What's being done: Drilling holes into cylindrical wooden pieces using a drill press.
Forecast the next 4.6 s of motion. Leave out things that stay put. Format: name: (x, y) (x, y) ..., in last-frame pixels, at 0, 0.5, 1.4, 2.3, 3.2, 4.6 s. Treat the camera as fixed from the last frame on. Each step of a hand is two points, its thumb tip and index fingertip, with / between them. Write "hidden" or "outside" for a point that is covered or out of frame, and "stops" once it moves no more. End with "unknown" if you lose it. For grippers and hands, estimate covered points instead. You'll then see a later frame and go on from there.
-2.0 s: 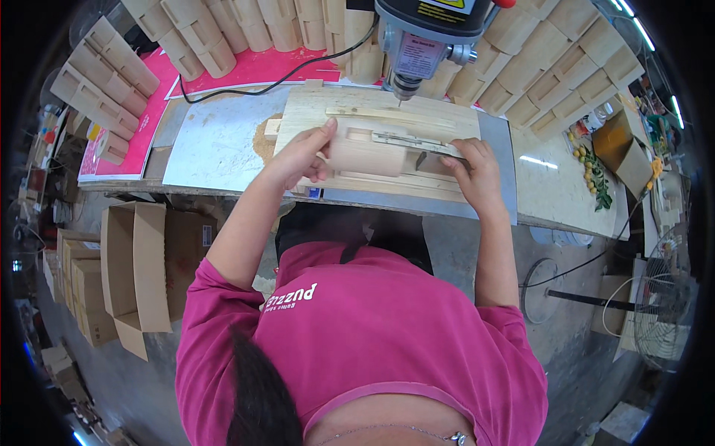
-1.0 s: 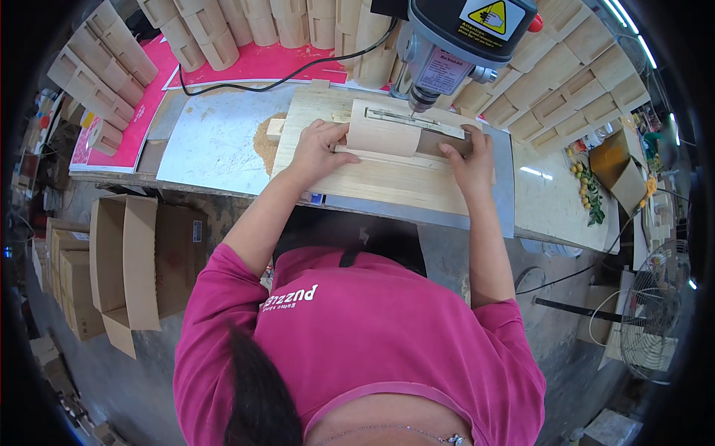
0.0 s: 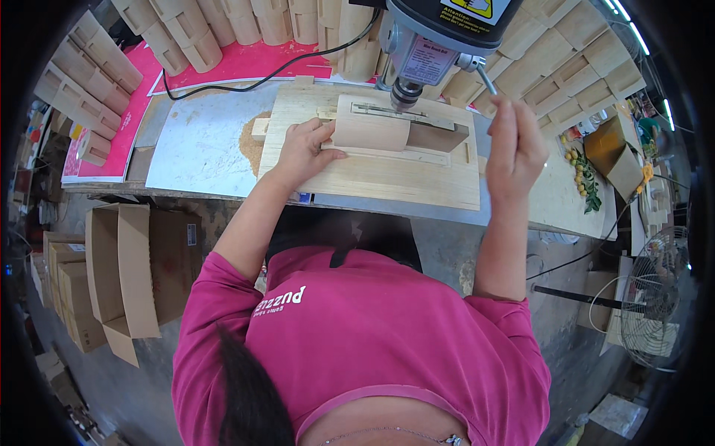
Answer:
slotted wooden cylinder: (372, 124) (372, 125) hidden (393, 129) (313, 139) (156, 147)
wooden jig with guide arm: (426, 136) (426, 136) hidden (441, 139) (392, 167) (439, 178)
drill press lever with red knob: (487, 81) (485, 90) (473, 97) (518, 17) stops
right hand: (495, 103)/(490, 106) (483, 110)/(481, 113) (462, 125)/(455, 122) (489, 44)/(500, 32) (417, 159)/(420, 145) (464, 183)/(470, 161)

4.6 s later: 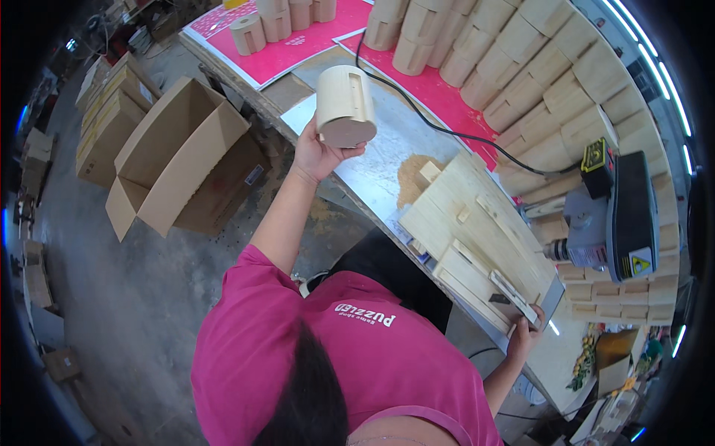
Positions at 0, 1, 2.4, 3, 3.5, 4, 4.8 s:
slotted wooden cylinder: (345, 106) (241, 53) (237, 10) stops
slotted wooden cylinder: (428, 18) (428, 18) (428, 18) (428, 18) outside (482, 180) (460, 235)
wooden jig with guide arm: (505, 303) (507, 304) (501, 312) (496, 306) (488, 290) (495, 276) (502, 284)
left hand: (322, 112)/(352, 109) (226, 62)/(274, 45) (243, 18)/(222, 14) outside (438, 4)/outside (443, 170)/(487, 131) (433, 240)/(481, 218)
right hand: (521, 319)/(532, 305) (509, 324)/(527, 308) (501, 329)/(521, 308) (499, 321)/(522, 304) (488, 306)/(509, 295) (491, 294)/(528, 280) (519, 297)/(531, 285)

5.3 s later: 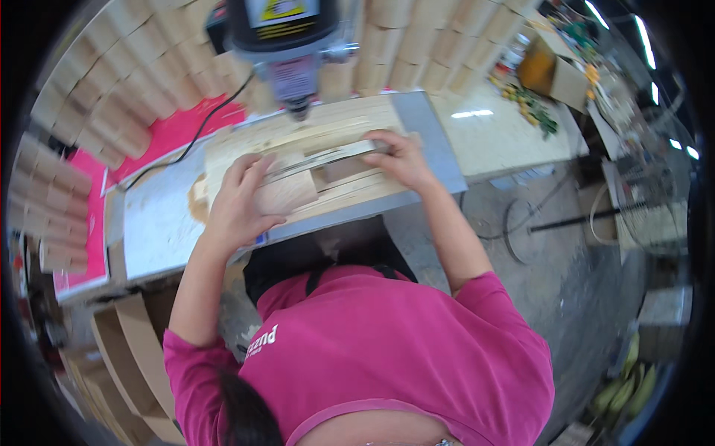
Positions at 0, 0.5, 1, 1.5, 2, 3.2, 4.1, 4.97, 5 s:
slotted wooden cylinder: (281, 184) (289, 183) (316, 140) (297, 144) (297, 146) (293, 149) (318, 139) stops
wooden jig with guide arm: (338, 168) (346, 163) (367, 131) (348, 134) (351, 135) (346, 136) (370, 130) stops
drill press lever with red knob: outside outside outside outside outside (366, 78) (363, 51) (362, 12) (363, 11)
left hand: (277, 220)/(275, 157) (283, 216)/(264, 191) (297, 181)/(284, 150) (280, 188)/(269, 163) (280, 188)/(270, 164) (274, 186)/(268, 171) (300, 180)/(289, 153) stops
right hand: (366, 159)/(362, 139) (363, 166)/(372, 131) (377, 136)/(389, 107) (360, 139)/(367, 110) outside (364, 108)/(368, 108) (380, 43)/(381, 57) outside outside

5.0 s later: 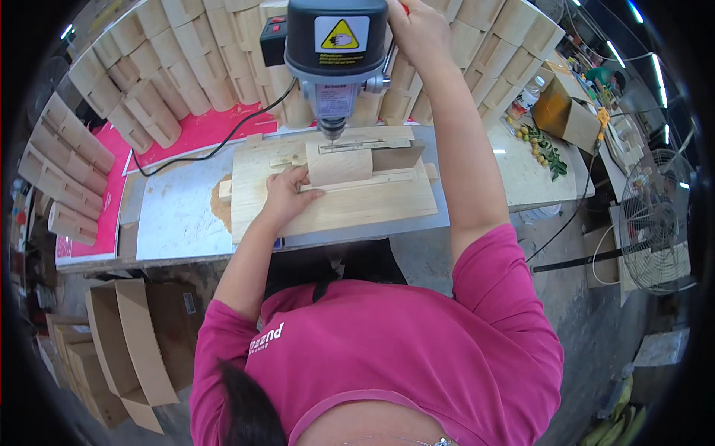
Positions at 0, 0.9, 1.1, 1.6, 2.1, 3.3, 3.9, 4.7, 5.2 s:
slotted wooden cylinder: (340, 162) (262, 204) (266, 210) (332, 190) (339, 176) (319, 166) (316, 167) (343, 161) (342, 163)
wooden jig with guide arm: (389, 158) (377, 178) (366, 187) (379, 184) (382, 172) (370, 162) (366, 165) (391, 159) (381, 161)
drill press lever with red knob: (392, 49) (408, 22) (408, 22) (408, 22) (408, 22) (411, 56) (392, 112) (405, 49) (392, 112)
left hand: (319, 197)/(311, 175) (247, 218)/(239, 213) (243, 200)/(243, 215) (309, 192)/(308, 197) (320, 213)/(309, 183) (299, 204)/(293, 177) (297, 204)/(291, 180) (323, 198)/(315, 171) (322, 198)/(312, 177)
right hand: (392, 3)/(395, 12) (392, 176)/(391, 159) (383, 183)/(382, 165) (384, 183)/(383, 165) (387, 171)/(387, 153) (407, 27)/(407, 33) (383, 143)/(379, 141) (404, 9)/(408, 25) (383, 147)/(381, 144)

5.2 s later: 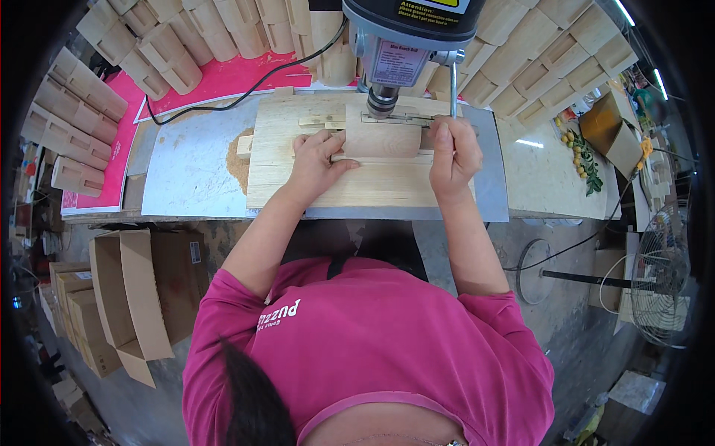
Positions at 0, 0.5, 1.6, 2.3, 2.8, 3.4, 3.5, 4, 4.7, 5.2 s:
slotted wooden cylinder: (382, 132) (379, 130) (270, 166) (370, 163) (381, 132) (357, 130) (353, 130) (356, 129) (357, 129) (386, 129)
wooden jig with guide arm: (427, 138) (433, 137) (408, 165) (421, 167) (429, 139) (414, 135) (411, 135) (414, 136) (415, 137) (440, 138)
drill press lever with red knob: (454, 89) (473, 32) outside outside outside outside outside (484, 44) (461, 87) (489, 20)
left hand: (354, 167)/(347, 141) (351, 167)/(344, 141) (250, 159)/(245, 168) (341, 170)/(339, 161) (351, 171)/(343, 137) (325, 168)/(322, 137) (323, 168)/(320, 137) (323, 168)/(319, 138) (326, 167)/(324, 136) (351, 165)/(348, 135)
right hand: (438, 127)/(437, 123) outside (430, 164)/(434, 145) (425, 165)/(430, 145) (432, 138)/(437, 119) (460, 88)/(469, 69) (498, 36)/(500, 23) (499, 11)/(498, 16) (458, 120)/(453, 113) outside

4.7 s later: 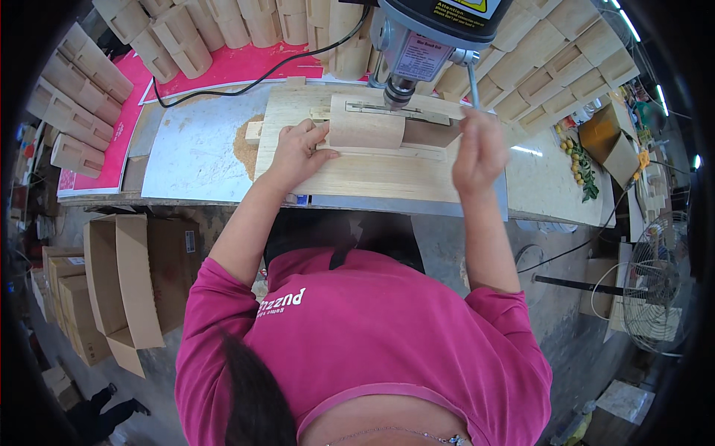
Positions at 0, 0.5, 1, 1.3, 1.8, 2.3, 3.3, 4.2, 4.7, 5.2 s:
slotted wooden cylinder: (366, 122) (394, 124) (393, 125) (393, 122) (392, 126) (368, 133) (175, 151) (115, 158) (38, 151) (46, 145)
wooden jig with guide arm: (422, 133) (446, 135) (440, 135) (438, 134) (445, 136) (431, 150) (409, 169) (447, 177) (446, 181) (445, 184)
drill press lever with red knob: (474, 86) (503, 26) (471, 88) (468, 88) (490, 13) (498, 2) hidden hidden hidden hidden
left hand: (333, 158)/(333, 127) (358, 156)/(357, 127) (358, 157)/(356, 128) (359, 157)/(357, 126) (371, 154)/(362, 128) (343, 154)/(329, 132) (153, 147)/(158, 148) (134, 163)/(110, 164) (47, 144)/(36, 166) (55, 140)/(40, 158)
right hand: (469, 117)/(465, 110) outside/(516, 4) (461, 127)/(459, 114) (458, 123)/(457, 113) outside (450, 144)/(450, 128) (435, 170)/(434, 150) (456, 193)/(470, 172) stops

